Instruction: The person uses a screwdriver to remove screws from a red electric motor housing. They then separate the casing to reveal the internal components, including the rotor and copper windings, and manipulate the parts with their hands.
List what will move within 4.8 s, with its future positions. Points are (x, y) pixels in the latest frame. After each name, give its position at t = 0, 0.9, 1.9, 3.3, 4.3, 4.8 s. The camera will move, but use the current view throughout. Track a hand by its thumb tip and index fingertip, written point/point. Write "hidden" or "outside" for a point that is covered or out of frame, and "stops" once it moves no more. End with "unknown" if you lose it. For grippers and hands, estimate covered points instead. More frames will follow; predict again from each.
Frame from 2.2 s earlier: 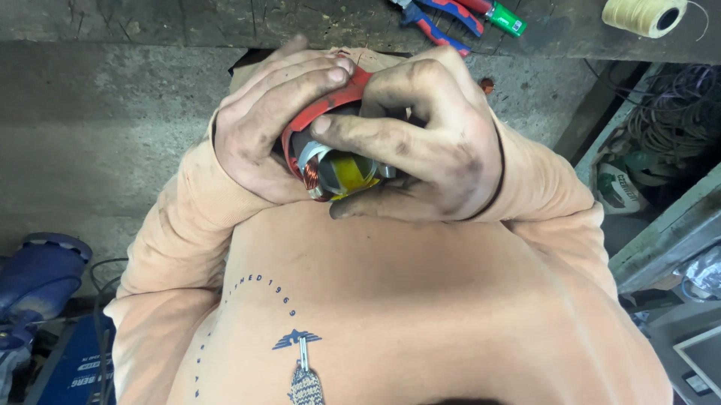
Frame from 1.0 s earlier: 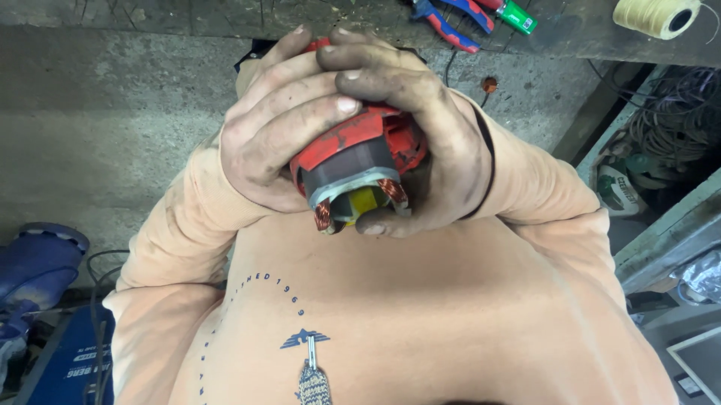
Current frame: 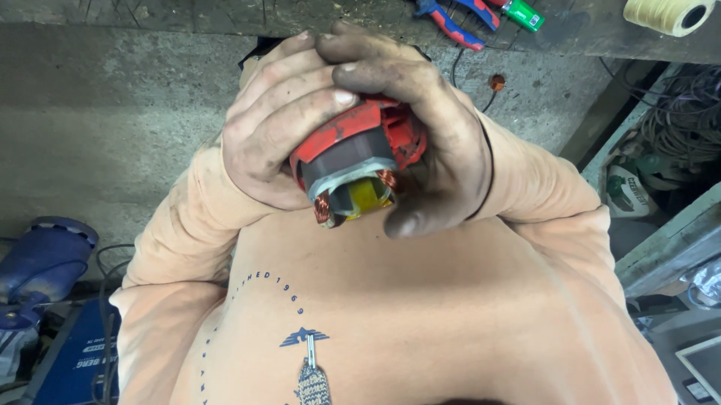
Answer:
red plastic motor housing: (351, 124) (340, 123) (303, 86) (368, 120) (347, 115) (351, 118)
steel stator with copper windings: (351, 178) (374, 148) (364, 156) (369, 187) (354, 158) (357, 158)
left hand: (361, 167)/(342, 95) (371, 141)/(336, 53) (375, 152)/(355, 75) (362, 175)/(359, 127) (370, 178)/(357, 89) (361, 170)/(359, 90)
right hand: (391, 245)/(353, 73) (354, 178)/(366, 113) (366, 241)/(339, 40) (393, 214)/(382, 81) (374, 189)/(354, 160) (368, 195)/(348, 168)

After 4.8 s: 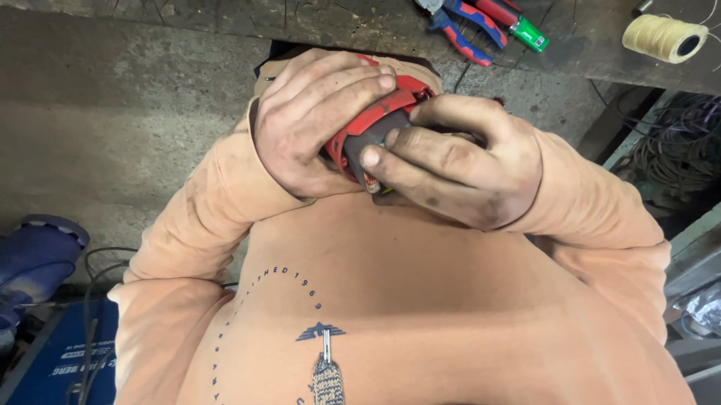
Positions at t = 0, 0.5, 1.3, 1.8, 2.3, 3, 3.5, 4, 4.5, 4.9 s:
red plastic motor housing: (372, 113) (372, 119) (362, 124) (349, 95) (387, 115) (375, 93) (372, 97) (373, 98) (371, 102) (370, 106)
steel stator with copper windings: (377, 150) (389, 151) (406, 150) (416, 150) (377, 177) (376, 148) (383, 142) (381, 147) (390, 140) (393, 148)
left hand: (377, 165)/(383, 85) (390, 160)/(387, 79) (402, 164)/(389, 117) (375, 140)/(377, 108) (371, 185)/(395, 120) (352, 190)/(326, 48) (368, 196)/(342, 64) (356, 191)/(342, 66) (349, 193)/(375, 61) (358, 196)/(371, 74)
right hand: (386, 188)/(371, 157) (399, 182)/(387, 155) (406, 243)/(348, 89) (421, 231)/(386, 105) (417, 226)/(410, 52) (412, 198)/(386, 66) (408, 169)/(387, 70) (427, 198)/(390, 69) (403, 199)/(413, 67) (398, 195)/(411, 122)

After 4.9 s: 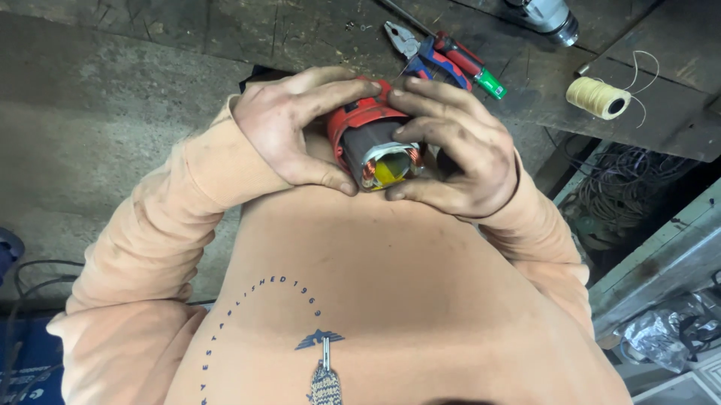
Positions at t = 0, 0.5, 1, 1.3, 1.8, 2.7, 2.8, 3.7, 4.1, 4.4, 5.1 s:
red plastic motor housing: (363, 113) (367, 108) (378, 105) (375, 105) (373, 108) (374, 109) (376, 109) (368, 100) (373, 102) (372, 101) (366, 95)
steel stator with copper windings: (383, 153) (380, 152) (381, 155) (379, 154) (379, 155) (371, 158) (374, 158) (398, 134) (398, 142) (396, 145) (408, 137)
left hand: (345, 198)/(365, 83) (343, 196)/(365, 84) (344, 194)/(374, 82) (345, 193)/(375, 82) (341, 187)/(370, 84) (331, 187)/(373, 88) (334, 185)/(374, 87) (341, 137)/(370, 70) (343, 135)/(371, 77) (341, 133)/(368, 76) (350, 123)/(362, 69)
right hand: (384, 198)/(402, 129) (391, 199)/(404, 130) (391, 178)/(407, 127) (387, 180)/(405, 130) (392, 187)/(407, 132) (398, 199)/(421, 138) (388, 191)/(404, 132) (424, 136)/(434, 109) (416, 137)/(433, 115) (416, 142)/(433, 121) (439, 138)/(439, 101)

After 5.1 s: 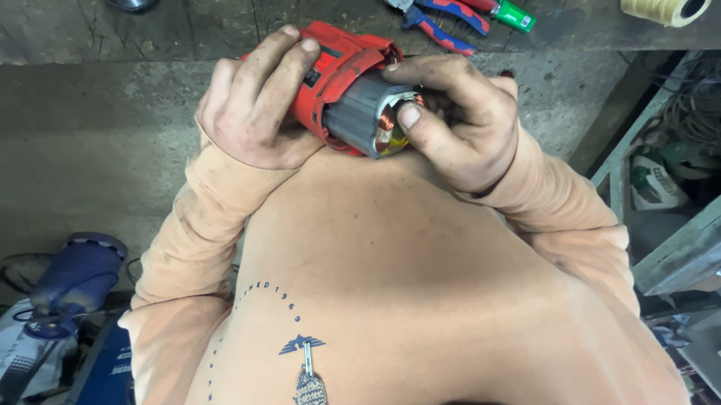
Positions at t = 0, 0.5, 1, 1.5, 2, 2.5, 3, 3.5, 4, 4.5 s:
red plastic motor housing: (327, 77) (325, 70) (326, 66) (320, 54) (321, 47) (336, 74) (342, 83) (345, 87) (332, 85) (341, 84)
steel stator with copper windings: (374, 116) (370, 111) (375, 105) (378, 78) (370, 86) (354, 133) (353, 146) (349, 147) (338, 144) (358, 146)
left hand: (321, 109)/(308, 50) (331, 107)/(298, 42) (323, 112)/(302, 37) (322, 108)/(297, 24) (316, 95)/(298, 27) (322, 103)/(302, 42) (324, 125)/(320, 59) (327, 122)/(318, 59) (337, 124)/(304, 55) (330, 128)/(296, 61)
right hand: (412, 110)/(402, 68) (413, 116)/(394, 54) (417, 110)/(389, 52) (420, 82)/(388, 27) (406, 105)/(396, 30) (385, 180)/(379, 77) (383, 176)/(360, 104) (376, 204)/(359, 117) (378, 226)/(369, 107) (422, 175)/(424, 51)

